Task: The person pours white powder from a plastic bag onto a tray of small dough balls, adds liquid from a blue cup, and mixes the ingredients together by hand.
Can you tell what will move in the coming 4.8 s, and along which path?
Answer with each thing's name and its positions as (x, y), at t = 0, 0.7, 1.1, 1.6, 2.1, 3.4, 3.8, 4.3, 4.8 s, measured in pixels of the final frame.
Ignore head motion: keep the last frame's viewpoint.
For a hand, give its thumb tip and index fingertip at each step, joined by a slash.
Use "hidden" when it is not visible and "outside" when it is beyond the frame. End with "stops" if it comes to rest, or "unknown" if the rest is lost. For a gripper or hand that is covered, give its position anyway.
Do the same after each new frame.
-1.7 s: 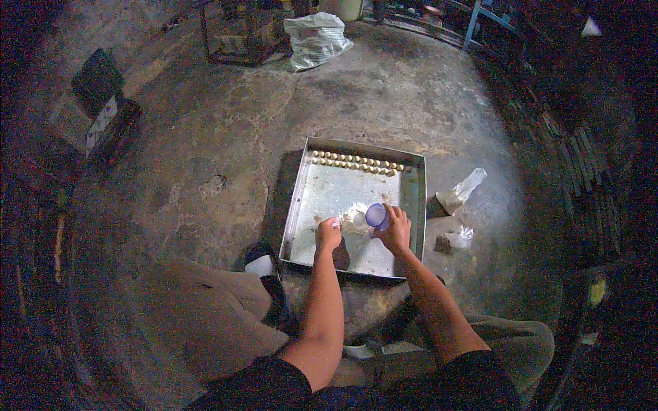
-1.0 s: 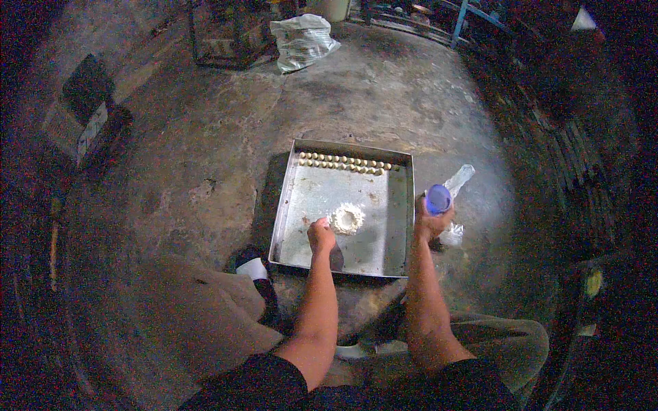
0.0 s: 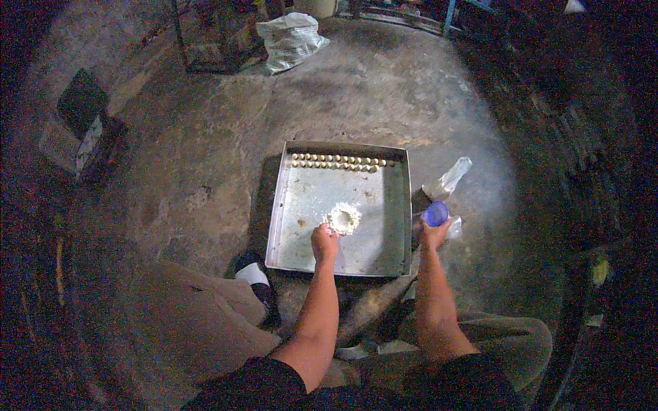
left hand: (335, 235)/(326, 226) (324, 234)/(318, 226) (327, 235)/(321, 227) (330, 235)/(325, 231) (327, 234)/(322, 229) (328, 239)/(331, 236) (337, 239)/(338, 236) (344, 239)/(348, 233) (344, 240)/(348, 233)
right hand: (423, 218)/(446, 217) (342, 235)/(355, 230) (337, 238)/(348, 233) (342, 235)/(345, 236) (362, 226)/(364, 220) (333, 240)/(338, 238) (362, 226)/(364, 219) (362, 230)/(368, 222) (363, 221)/(370, 214)

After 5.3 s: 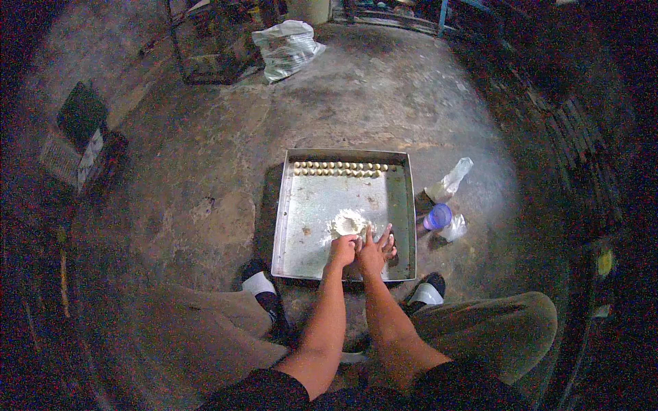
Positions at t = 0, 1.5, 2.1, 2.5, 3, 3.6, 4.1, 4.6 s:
left hand: (354, 242)/(356, 237) (340, 237)/(341, 232) (340, 237)/(341, 234) (336, 236)/(338, 234) (331, 238)/(330, 233) stops

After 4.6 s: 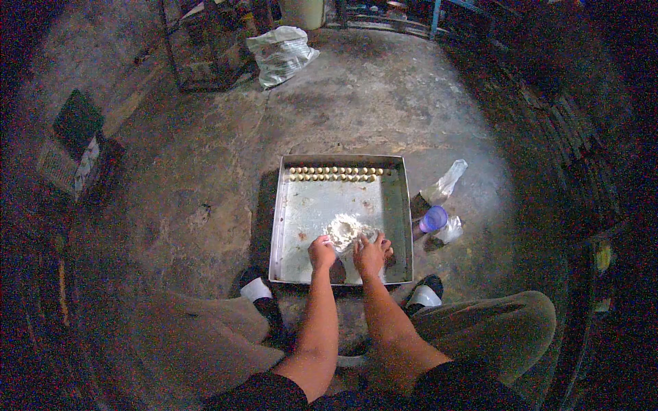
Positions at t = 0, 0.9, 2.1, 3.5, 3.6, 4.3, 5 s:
left hand: (327, 244)/(327, 237) (325, 244)/(326, 236) (352, 247)/(350, 248) (329, 246)/(319, 238) (333, 246)/(323, 237) (335, 231)/(332, 230) (343, 225)/(342, 224)
right hand: (360, 245)/(365, 235) (371, 248)/(370, 234) (351, 256)/(355, 256) (348, 241)/(354, 235) (352, 242)/(357, 236) (351, 227)/(354, 227) (355, 225)/(358, 223)

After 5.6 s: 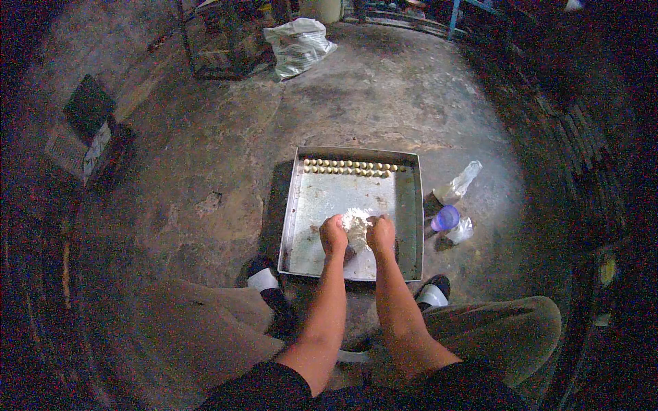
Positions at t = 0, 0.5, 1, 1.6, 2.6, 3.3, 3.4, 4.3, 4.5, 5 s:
left hand: (343, 218)/(342, 217) (345, 236)/(342, 222) (346, 236)/(341, 222) (342, 238)/(342, 234) (332, 238)/(331, 235) (345, 240)/(346, 236) (342, 241)/(343, 238) (350, 241)/(349, 237) (344, 240)/(343, 235) (342, 241)/(341, 233)
right hand: (375, 227)/(373, 220) (366, 244)/(377, 222) (370, 240)/(382, 223) (366, 241)/(369, 236) (346, 248)/(347, 239) (365, 217)/(365, 213) (360, 215)/(360, 211) (361, 219)/(362, 214) (364, 221)/(361, 217) (370, 233)/(362, 226)

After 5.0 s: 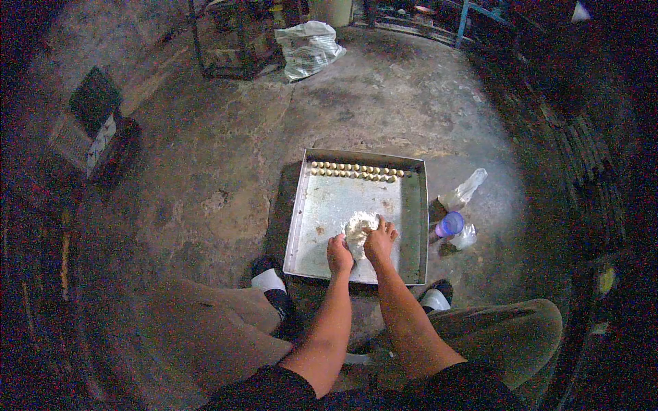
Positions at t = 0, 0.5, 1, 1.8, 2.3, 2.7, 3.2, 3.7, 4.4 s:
left hand: (343, 244)/(342, 235) (344, 242)/(342, 235) (345, 241)/(342, 233) (350, 234)/(348, 223) (347, 237)/(340, 224) (347, 234)/(345, 222) (349, 234)/(349, 225) (351, 236)/(352, 227) (346, 237)/(343, 227)
right hand: (372, 236)/(363, 229) (370, 237)/(364, 227) (379, 236)/(382, 224) (372, 237)/(373, 228) (367, 239)/(375, 229) (383, 235)/(385, 222) (374, 230)/(371, 219) (372, 231)/(370, 225) (371, 237)/(372, 228)

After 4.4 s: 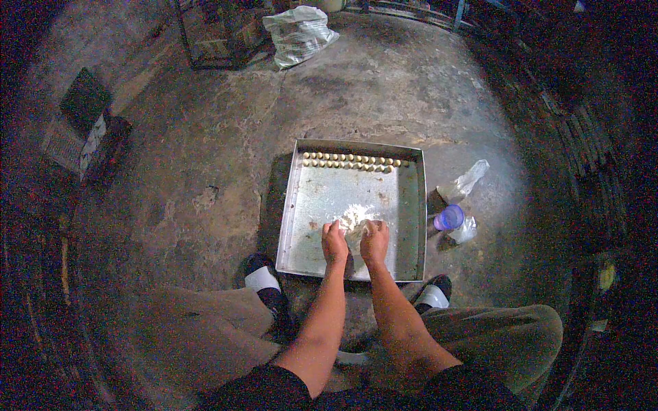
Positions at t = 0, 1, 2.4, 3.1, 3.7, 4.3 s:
left hand: (341, 231)/(338, 220) (344, 225)/(343, 215) (341, 226)/(344, 212) (345, 225)/(346, 212) (337, 219)/(338, 208) (345, 223)/(349, 208)
right hand: (367, 231)/(368, 221) (364, 226)/(366, 217) (358, 230)/(366, 215) (355, 232)/(362, 220) (356, 232)/(373, 212) (379, 231)/(387, 217)

